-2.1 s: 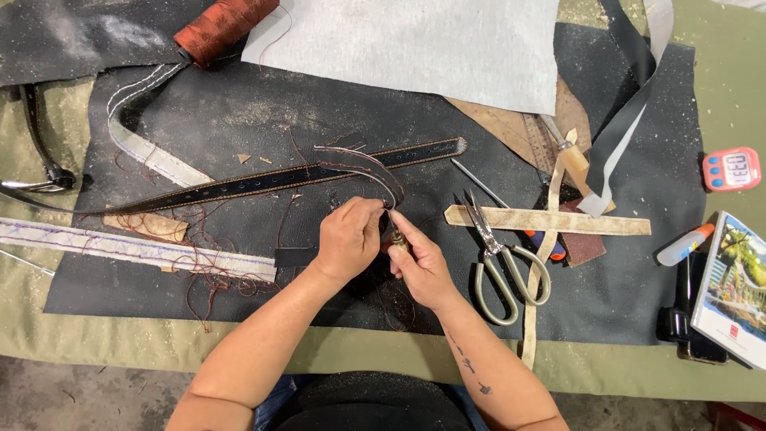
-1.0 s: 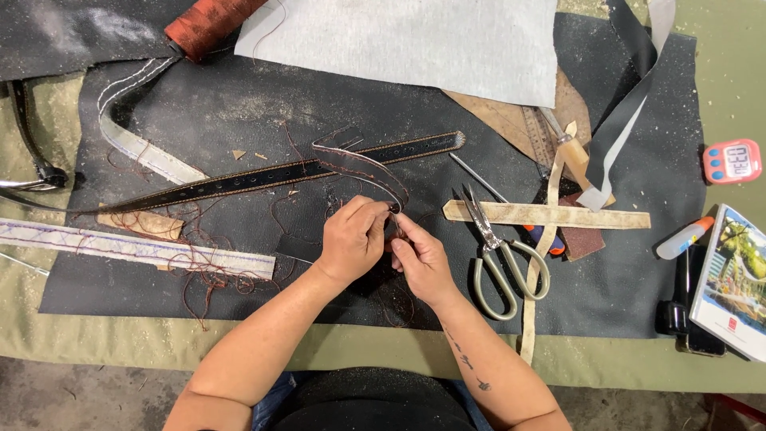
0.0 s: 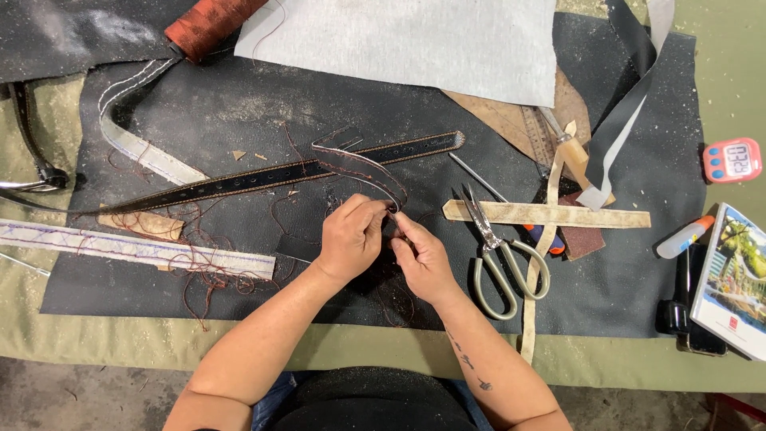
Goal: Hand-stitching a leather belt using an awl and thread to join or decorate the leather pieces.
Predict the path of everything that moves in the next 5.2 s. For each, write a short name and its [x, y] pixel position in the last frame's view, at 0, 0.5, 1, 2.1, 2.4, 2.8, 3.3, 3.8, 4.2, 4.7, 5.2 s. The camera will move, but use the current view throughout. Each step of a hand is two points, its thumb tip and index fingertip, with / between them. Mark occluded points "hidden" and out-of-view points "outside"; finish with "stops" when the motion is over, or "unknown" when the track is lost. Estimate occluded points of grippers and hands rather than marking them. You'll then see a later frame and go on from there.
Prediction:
dark leather strap with red stitching: [394, 206] [393, 204] [391, 197] [386, 206] [389, 200] [386, 205] [389, 203] [390, 201] [388, 201] [383, 199] [379, 196]
awl with pale wooden handle: [402, 241] [404, 240] [406, 256] [401, 263] [404, 258] [398, 264] [398, 262] [397, 257] [395, 251] [394, 243] [394, 240]
left hand: [380, 208]/[386, 211] [378, 206]/[384, 213] [377, 198]/[377, 197] [393, 217]/[381, 196] [380, 214]/[387, 195] [367, 213]/[373, 197] [375, 209]/[377, 203] [371, 207]/[377, 206] [371, 204]/[376, 204] [366, 195]/[371, 204] [361, 191]/[365, 199]
right hand: [398, 241]/[394, 211] [398, 241]/[394, 211] [395, 247]/[390, 213] [398, 246]/[388, 216] [403, 240]/[391, 213] [395, 248]/[377, 229] [397, 250]/[382, 234] [392, 250]/[382, 226] [388, 252]/[388, 223] stops

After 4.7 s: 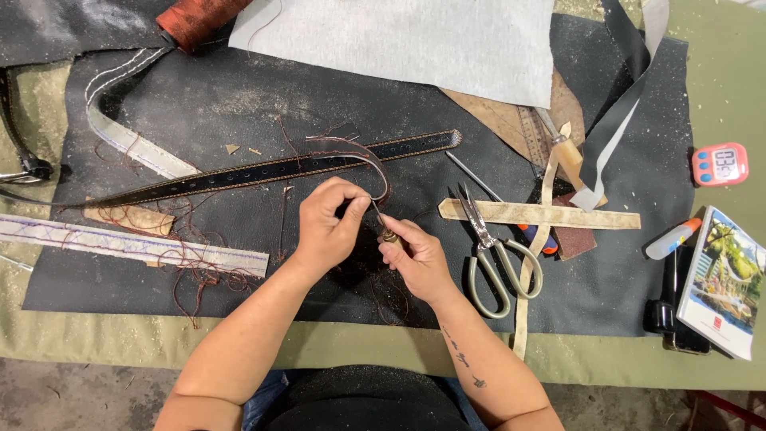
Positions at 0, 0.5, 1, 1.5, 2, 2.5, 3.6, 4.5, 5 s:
dark leather strap with red stitching: [381, 196] [376, 193] [377, 190] [375, 186] [374, 190] [371, 189] [355, 170] [393, 207] [387, 205]
awl with pale wooden handle: [390, 241] [390, 237] [392, 237] [395, 234] [397, 252] [397, 250] [395, 249] [373, 265] [373, 265]
left hand: [363, 192]/[368, 201] [358, 187]/[362, 196] [357, 187]/[359, 193] [355, 185]/[358, 190] [354, 184]/[358, 190] [357, 183]/[359, 188] [340, 172]/[346, 172] [389, 215]/[391, 205] [381, 208]/[387, 201]
right hand: [384, 246]/[384, 218] [385, 244]/[380, 217] [382, 241]/[380, 216] [382, 239]/[381, 212] [389, 242]/[372, 224] [386, 244]/[375, 223] [391, 247]/[383, 224] [398, 223]/[401, 218] [416, 222]/[411, 219]

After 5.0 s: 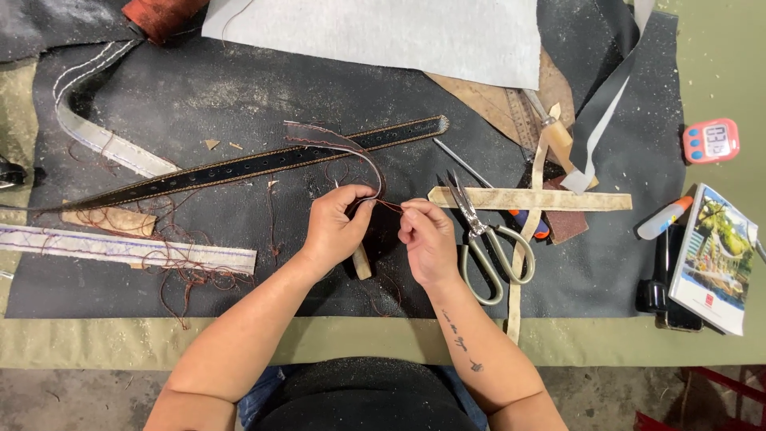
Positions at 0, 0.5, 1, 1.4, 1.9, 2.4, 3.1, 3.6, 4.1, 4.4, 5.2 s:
red-brown stitching thread: [390, 206] [384, 208] [407, 192] [394, 196] [389, 209] [386, 208] [384, 211] [393, 201] [396, 215] [392, 212] [386, 209]
left hand: [370, 199]/[376, 192] [368, 196]/[371, 191] [376, 205]/[379, 202] [372, 203]/[374, 200] [375, 202]/[377, 201] [373, 197]/[376, 201] [367, 191]/[370, 193] [365, 191]/[371, 194] [387, 217]/[386, 208] [379, 210]/[381, 206] [366, 194]/[371, 196]
right hand: [406, 212]/[401, 209] [402, 236]/[389, 220] [409, 215]/[432, 177] [426, 209]/[422, 179] [382, 225]/[395, 199] [384, 220]/[386, 218] [395, 240]/[389, 237] [397, 222]/[405, 179] [384, 230]/[396, 187] [384, 230]/[393, 187] [405, 226]/[404, 221]

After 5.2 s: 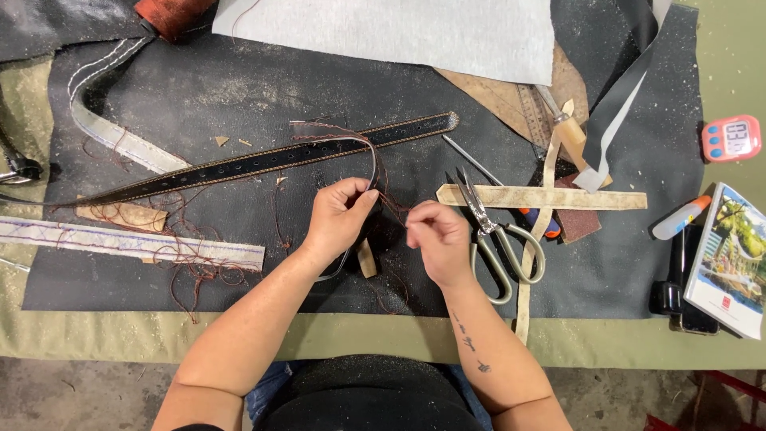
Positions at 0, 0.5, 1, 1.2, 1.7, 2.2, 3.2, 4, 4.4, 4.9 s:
dark leather strap with red stitching: [375, 183] [386, 196] [373, 179] [359, 168] [315, 143] [319, 145] [412, 225] [402, 218] [399, 222] [420, 215]
red-brown stitching thread: [394, 207] [396, 204] [393, 207] [396, 196] [381, 161] [360, 163] [407, 222] [403, 211] [395, 208] [361, 177]
left hand: [374, 192]/[379, 194] [380, 199]/[385, 202] [368, 188]/[372, 188] [353, 177]/[360, 175] [315, 152]/[321, 150] [320, 156]/[326, 155] [401, 223]/[402, 221] [386, 206]/[391, 214] [371, 194]/[374, 202] [287, 146]/[291, 152]
right hand: [413, 224]/[411, 220] [402, 214]/[399, 199] [417, 224]/[413, 230] [459, 236]/[454, 243] [583, 215]/[570, 209] [558, 191]/[584, 177] [432, 199]/[421, 206] [435, 194]/[424, 196] [423, 201]/[412, 205] [444, 193]/[432, 199]

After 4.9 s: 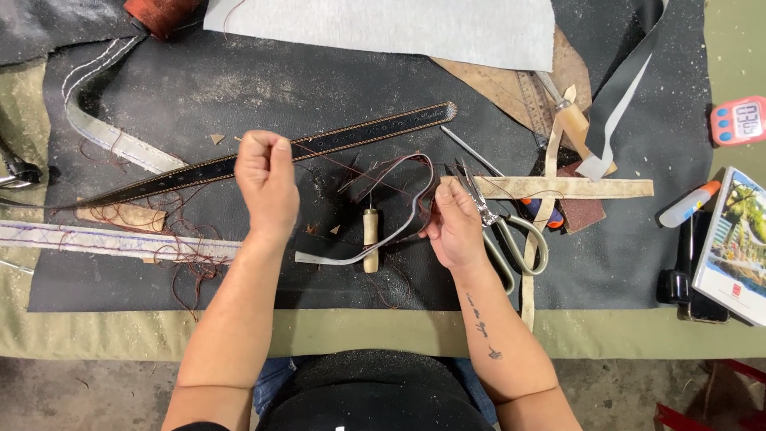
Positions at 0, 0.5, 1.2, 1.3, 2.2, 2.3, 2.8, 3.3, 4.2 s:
dark leather strap with red stitching: [418, 208] [404, 213] [397, 219] [398, 219] [415, 212] [411, 213] [399, 208] [400, 200] [366, 179]
red-brown stitching thread: [357, 171] [389, 204] [392, 216] [392, 216] [397, 196] [398, 197] hidden hidden [387, 189]
left hand: [280, 142]/[284, 148] [372, 192]/[376, 176] [388, 217]/[393, 213] [388, 221]/[393, 215] [375, 192]/[379, 194] [374, 192]/[379, 191] [384, 203]/[395, 182] [391, 208]/[400, 195] [355, 175]/[361, 178]
right hand: [442, 186]/[430, 191] [426, 192]/[419, 200] [402, 216]/[402, 219] [404, 214]/[403, 217] [432, 195]/[431, 206] [427, 195]/[425, 204] [412, 198]/[411, 197] [405, 199]/[404, 199] [408, 205]/[418, 235]

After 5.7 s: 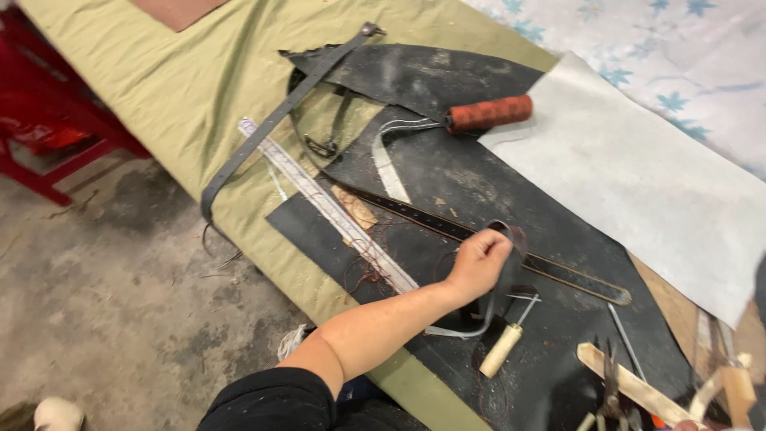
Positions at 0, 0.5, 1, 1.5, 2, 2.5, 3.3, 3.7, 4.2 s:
dark leather strap with red stitching: [512, 249] [548, 329] [600, 350] [581, 340] [575, 338] [564, 334] [553, 328] [550, 325] [550, 317]
left hand: [505, 245]/[511, 248] [545, 318]/[545, 325] [539, 305]/[541, 314] [545, 306]/[553, 302] [539, 326]/[557, 321] [543, 322]/[542, 323] [525, 323]/[527, 324] [520, 311]/[523, 311] [516, 301]/[519, 308]

